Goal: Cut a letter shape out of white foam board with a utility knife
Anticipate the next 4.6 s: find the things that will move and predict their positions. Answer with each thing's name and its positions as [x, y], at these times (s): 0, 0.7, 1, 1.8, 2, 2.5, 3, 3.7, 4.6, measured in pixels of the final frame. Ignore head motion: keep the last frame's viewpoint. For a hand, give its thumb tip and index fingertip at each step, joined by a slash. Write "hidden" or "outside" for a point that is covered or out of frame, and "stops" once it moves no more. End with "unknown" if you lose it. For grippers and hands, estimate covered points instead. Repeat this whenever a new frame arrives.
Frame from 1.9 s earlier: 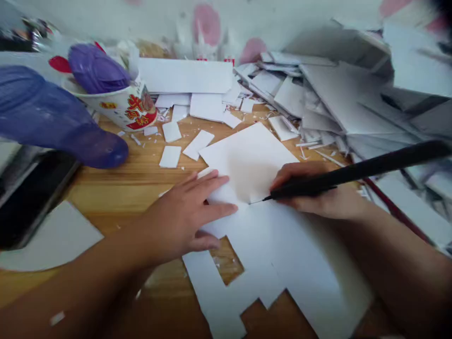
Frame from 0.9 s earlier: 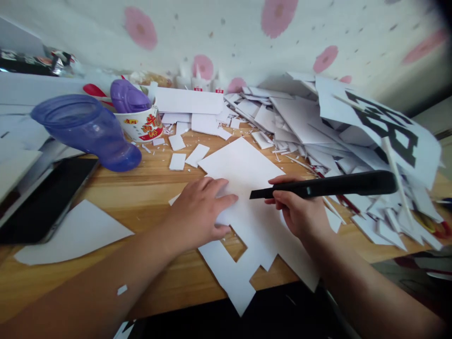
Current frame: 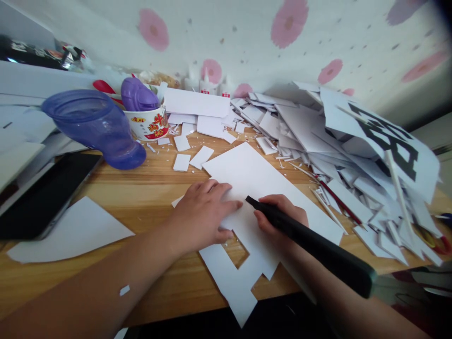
black utility knife: [308, 240] [306, 256] [347, 205] [316, 199] [316, 201] [322, 206] [333, 212] [330, 199] [332, 210]
right hand: [256, 213]/[260, 204] [260, 219]/[262, 209] [285, 197]/[286, 183] [264, 199]/[261, 191] [265, 200]/[262, 194] [271, 203]/[267, 198] [277, 209]/[274, 204] [275, 199]/[270, 192] [280, 206]/[275, 201]

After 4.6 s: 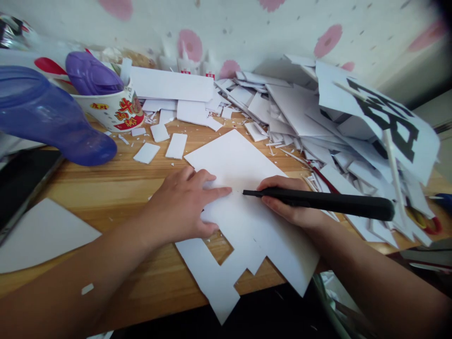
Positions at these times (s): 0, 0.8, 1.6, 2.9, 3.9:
black utility knife: [320, 201] [347, 181] [303, 216] [300, 238] [324, 272]
right hand: [266, 198]/[260, 193] [301, 178]/[299, 171] [244, 195]/[245, 187] [243, 209]/[244, 201] [259, 233]/[258, 221]

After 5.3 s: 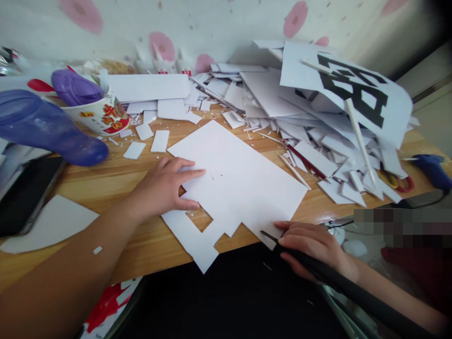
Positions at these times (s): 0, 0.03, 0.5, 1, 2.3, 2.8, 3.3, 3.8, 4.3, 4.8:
black utility knife: [343, 285] [344, 287] [354, 297] [342, 241] [254, 193] [276, 212] [310, 241] [312, 205] [246, 147] [247, 150]
right hand: [284, 252]/[279, 248] [285, 253]/[280, 250] [297, 262]/[293, 260] [314, 235]/[307, 225] [213, 191]/[211, 183] [231, 206]/[227, 198] [254, 225]/[248, 219] [263, 207]/[259, 196] [215, 173]/[215, 167] [215, 175]/[214, 169]

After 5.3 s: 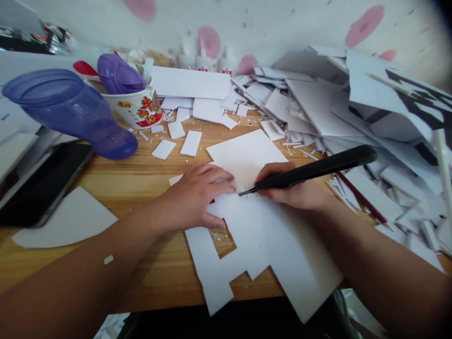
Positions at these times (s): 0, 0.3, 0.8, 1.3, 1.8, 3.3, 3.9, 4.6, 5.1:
black utility knife: [311, 170] [313, 171] [315, 172] [320, 172] [332, 165] [361, 241] [323, 264] [326, 305] outside
left hand: [226, 225]/[234, 193] [225, 225]/[234, 192] [225, 224]/[235, 192] [225, 226]/[234, 192] [225, 225]/[233, 192] [225, 220]/[237, 203] [226, 218]/[238, 208] [230, 213]/[241, 210] [228, 212]/[239, 209]
right hand: [260, 195]/[257, 189] [262, 195]/[260, 190] [263, 195]/[263, 191] [268, 195]/[267, 190] [277, 184]/[276, 178] [272, 217]/[278, 201] [260, 225]/[262, 211] [271, 247]/[269, 238] [291, 286]/[290, 273]

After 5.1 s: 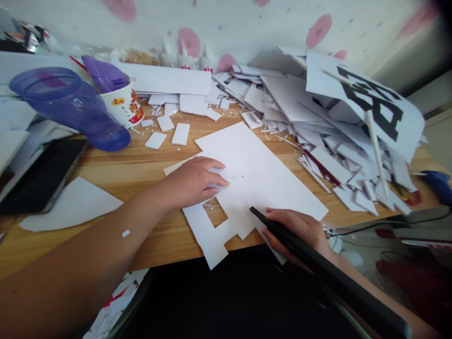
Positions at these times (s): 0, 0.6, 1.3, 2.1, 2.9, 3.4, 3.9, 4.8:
black utility knife: [307, 258] [337, 286] [361, 316] [370, 248] [399, 175] [299, 145] [335, 103] [333, 99]
white foam board with cutouts: [244, 185] [244, 185] [244, 185] [244, 183] [257, 96] outside [215, 34] [231, 39]
left hand: [217, 188]/[227, 185] [218, 187]/[227, 185] [220, 187]/[225, 184] [210, 191]/[213, 160] [120, 64]/outside [246, 97]/[240, 91] [209, 106]/[192, 139] [210, 108]/[209, 111]
right hand: [268, 231]/[265, 219] [286, 251]/[282, 239] [307, 275]/[302, 272] [325, 252]/[323, 254] [316, 171]/[306, 161] [240, 131]/[234, 117] [293, 101]/[282, 104] [284, 110]/[284, 114]

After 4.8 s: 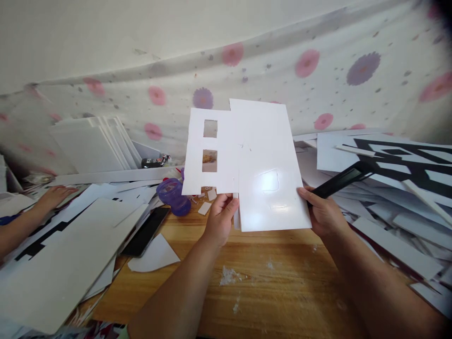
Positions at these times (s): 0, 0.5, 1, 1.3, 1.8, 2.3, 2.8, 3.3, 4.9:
black utility knife: [339, 181] [337, 181] [347, 179] [340, 181] [333, 183] [327, 185] [325, 187] [331, 185] [328, 186]
white foam board with cutouts: [249, 163] [247, 166] [251, 165] [249, 166] [245, 170] [239, 173] [239, 177] [243, 173] [243, 170]
left hand: [238, 199]/[239, 196] [239, 203]/[239, 197] [243, 201]/[242, 208] [239, 200]/[237, 195] [235, 200]/[235, 197] [232, 204]/[231, 201] [233, 206]/[234, 200] [229, 198]/[234, 196] [227, 194]/[221, 186]
right hand: [297, 189]/[300, 190] [297, 189]/[299, 190] [302, 187]/[305, 189] [298, 190]/[301, 190] [294, 192]/[297, 193] [289, 194]/[291, 197] [288, 196]/[289, 197] [291, 192]/[295, 194] [285, 197]/[289, 196]

